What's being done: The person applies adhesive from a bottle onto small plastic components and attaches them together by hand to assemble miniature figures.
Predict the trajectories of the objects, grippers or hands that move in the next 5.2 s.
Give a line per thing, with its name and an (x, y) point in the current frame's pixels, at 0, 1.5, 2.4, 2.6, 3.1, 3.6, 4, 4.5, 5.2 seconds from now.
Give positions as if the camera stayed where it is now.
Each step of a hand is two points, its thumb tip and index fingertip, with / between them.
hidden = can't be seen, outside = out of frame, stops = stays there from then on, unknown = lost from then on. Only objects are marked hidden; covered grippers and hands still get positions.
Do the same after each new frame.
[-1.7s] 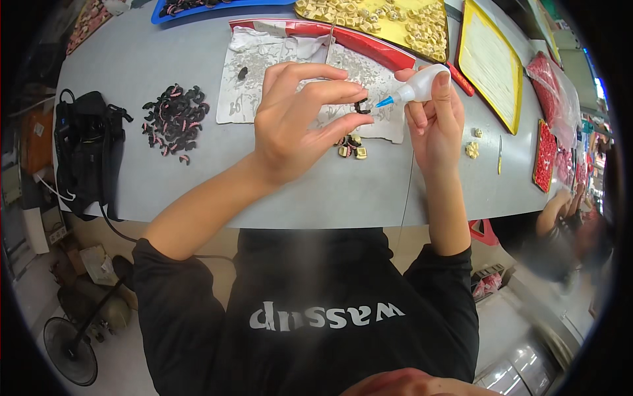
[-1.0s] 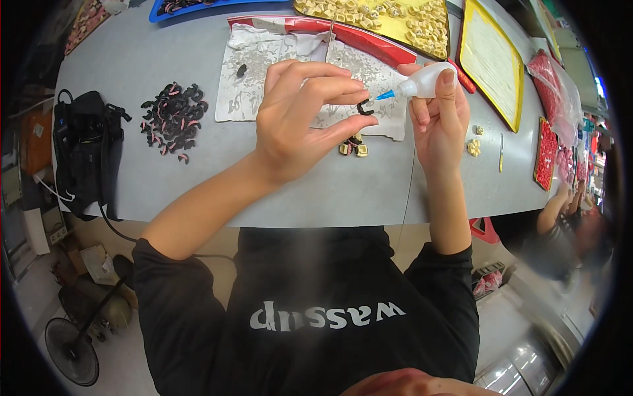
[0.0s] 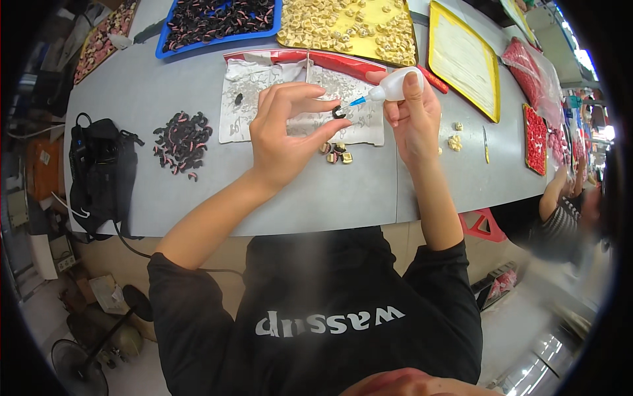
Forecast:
white glue bottle with blue nozzle: (394, 86) (374, 112) stops
black curved plastic hair piece: (337, 113) (339, 113) (334, 106) (328, 96) (324, 97) (329, 108) (336, 118) (337, 145) (336, 153)
cream miniature figure head: hidden (453, 138) (413, 78) (360, 77) (335, 93) (336, 107) (341, 117) (343, 146) (340, 152)
left hand: (343, 126)/(317, 93) (336, 120)/(324, 99) (336, 116)/(329, 97) (331, 106)/(319, 87) (324, 109)/(305, 87) (334, 119)/(318, 99) (338, 126)/(331, 106) (334, 147)/(336, 132) (337, 157)/(338, 139)
right hand: (416, 71)/(395, 79) (454, 146)/(461, 136) (408, 85)/(416, 73) (357, 85)/(356, 70) (345, 102)/(341, 89) (341, 110)/(341, 97) (346, 115)/(354, 93) (348, 149)/(355, 108) (346, 156)/(345, 118)

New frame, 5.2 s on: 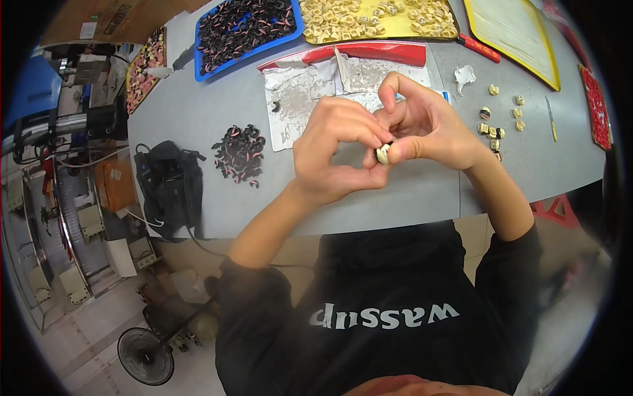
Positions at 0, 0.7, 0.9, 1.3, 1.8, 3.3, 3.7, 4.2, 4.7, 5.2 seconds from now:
black curved plastic hair piece: (379, 154) (384, 121) (382, 122) (367, 108) (361, 109) hidden hidden hidden (366, 148) (377, 150)
cream miniature figure head: (384, 153) (385, 128) (383, 129) (372, 110) (368, 106) (382, 164) (384, 169) (387, 179) (373, 145) (384, 150)
left hand: (385, 156)/(376, 141) (378, 137)/(389, 111) (376, 136)/(388, 111) (370, 122)/(370, 104) (371, 125)/(357, 100) (393, 175)/(383, 157) (395, 174)/(383, 163) (394, 175)/(383, 175) (388, 166)/(368, 134) (388, 164)/(382, 135)
right hand: (389, 158)/(383, 115) (385, 154)/(376, 119) (384, 150)/(375, 118) (416, 82)/(378, 40) (401, 95)/(378, 56) (387, 175)/(377, 166) (392, 184)/(382, 172) (396, 194)/(385, 181) (400, 163)/(383, 132) (396, 184)/(380, 139)

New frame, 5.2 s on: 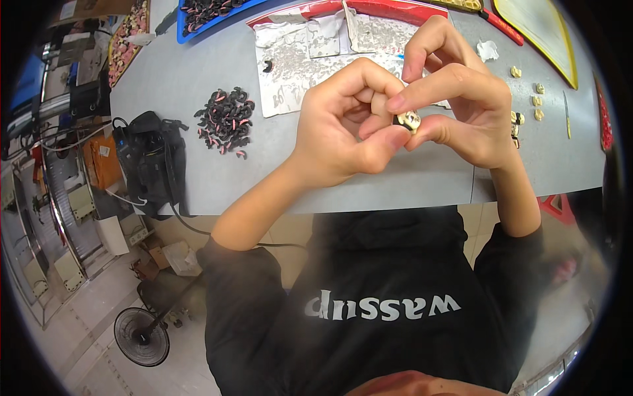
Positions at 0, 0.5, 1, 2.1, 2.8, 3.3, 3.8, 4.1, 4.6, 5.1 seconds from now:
white glue bottle with blue nozzle: (441, 65) (441, 65) (441, 65) (471, 4) (457, 18) (446, 22) (445, 24) (448, 23) stops
black curved plastic hair piece: (400, 121) (404, 77) (391, 86) stops
cream miniature figure head: (409, 121) (411, 77) (392, 83) stops
black curved plastic hair piece: (268, 66) (266, 63) (264, 60) (364, 53) (383, 64) (385, 68) stops
left hand: (406, 138)/(402, 103) (334, 50)/(312, 37) (271, 66)/(262, 59) (361, 60)/(361, 46) (388, 76)/(356, 46) (387, 79)/(359, 53) (392, 81)/(364, 57) (395, 82)/(365, 59) stops
right hand: (417, 165)/(400, 108) (417, 95)/(422, 67) (424, 88)/(430, 61) (480, 5)/outside outside/(451, 2) outside/(441, 9) (519, 41)/(476, 31) (521, 41)/(480, 30) (527, 39)/(489, 28) (528, 41)/(490, 24)

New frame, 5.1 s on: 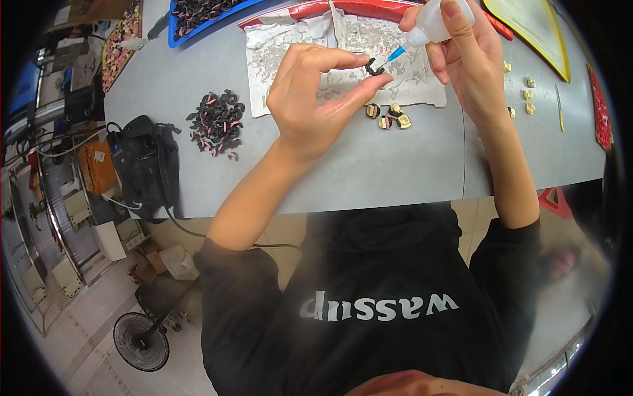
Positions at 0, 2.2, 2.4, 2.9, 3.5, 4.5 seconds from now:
white glue bottle with blue nozzle: (434, 22) (449, 72) (463, 64) stops
black curved plastic hair piece: (373, 67) (350, 58) (358, 60) (370, 64) (355, 50) hidden
cream miniature figure head: hidden hidden hidden (507, 38) (385, 36) (392, 90)
left hand: (381, 79)/(355, 59) (361, 64)/(325, 44) (365, 69)/(332, 49) (376, 74)/(351, 53) (361, 59)/(330, 41) (396, 103)/(365, 82)
right hand: (514, 34)/(475, 18) (427, 77)/(437, 58) (484, 70)/(487, 59) (509, 40)/(512, 32) (389, 42)/(389, 27) (404, 87)/(402, 45)

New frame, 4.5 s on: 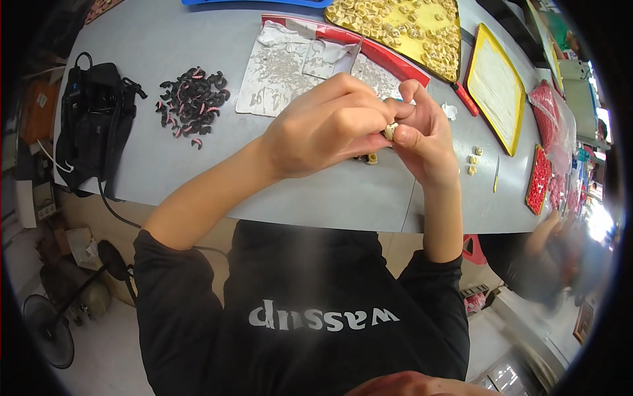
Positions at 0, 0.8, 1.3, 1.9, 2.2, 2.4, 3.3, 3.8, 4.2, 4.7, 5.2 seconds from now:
black curved plastic hair piece: hidden (385, 139) (393, 117) hidden hidden hidden hidden (377, 159) (415, 101) (409, 85) (400, 81)
cream miniature figure head: (391, 131) (392, 140) (401, 118) (387, 124) (385, 120) (389, 118) (387, 135) (382, 159) (421, 104) (414, 87) (407, 81)
left hand: (385, 142)/(391, 121) (380, 154)/(392, 112) (375, 136)/(391, 103) (377, 136)/(385, 120) (378, 132)/(387, 121) (382, 131)/(387, 118) (375, 141)/(385, 125) (372, 164)/(385, 148) (377, 163)/(417, 137) (414, 392)/outside outside
right hand: (399, 131)/(407, 98) (400, 139)/(404, 104) (411, 122)/(411, 88) (387, 135)/(395, 115) (388, 128)/(394, 112) (390, 127)/(395, 109) (390, 136)/(379, 130) (380, 165)/(374, 152) (424, 110)/(416, 100) (416, 92)/(405, 84) (411, 88)/(400, 81)

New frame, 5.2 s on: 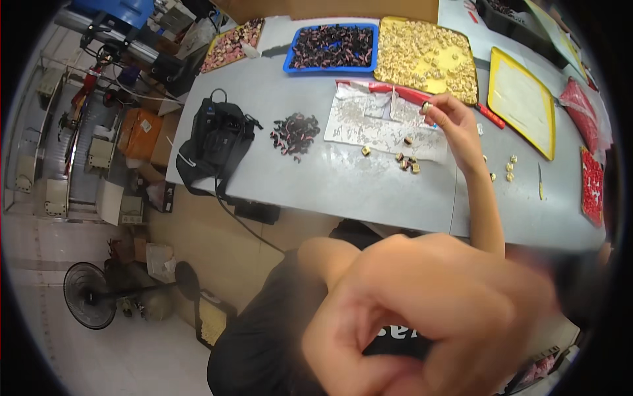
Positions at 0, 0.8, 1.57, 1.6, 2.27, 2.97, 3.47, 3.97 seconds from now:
left hand: outside/(396, 389) outside outside outside outside (380, 357)/(514, 378) outside outside

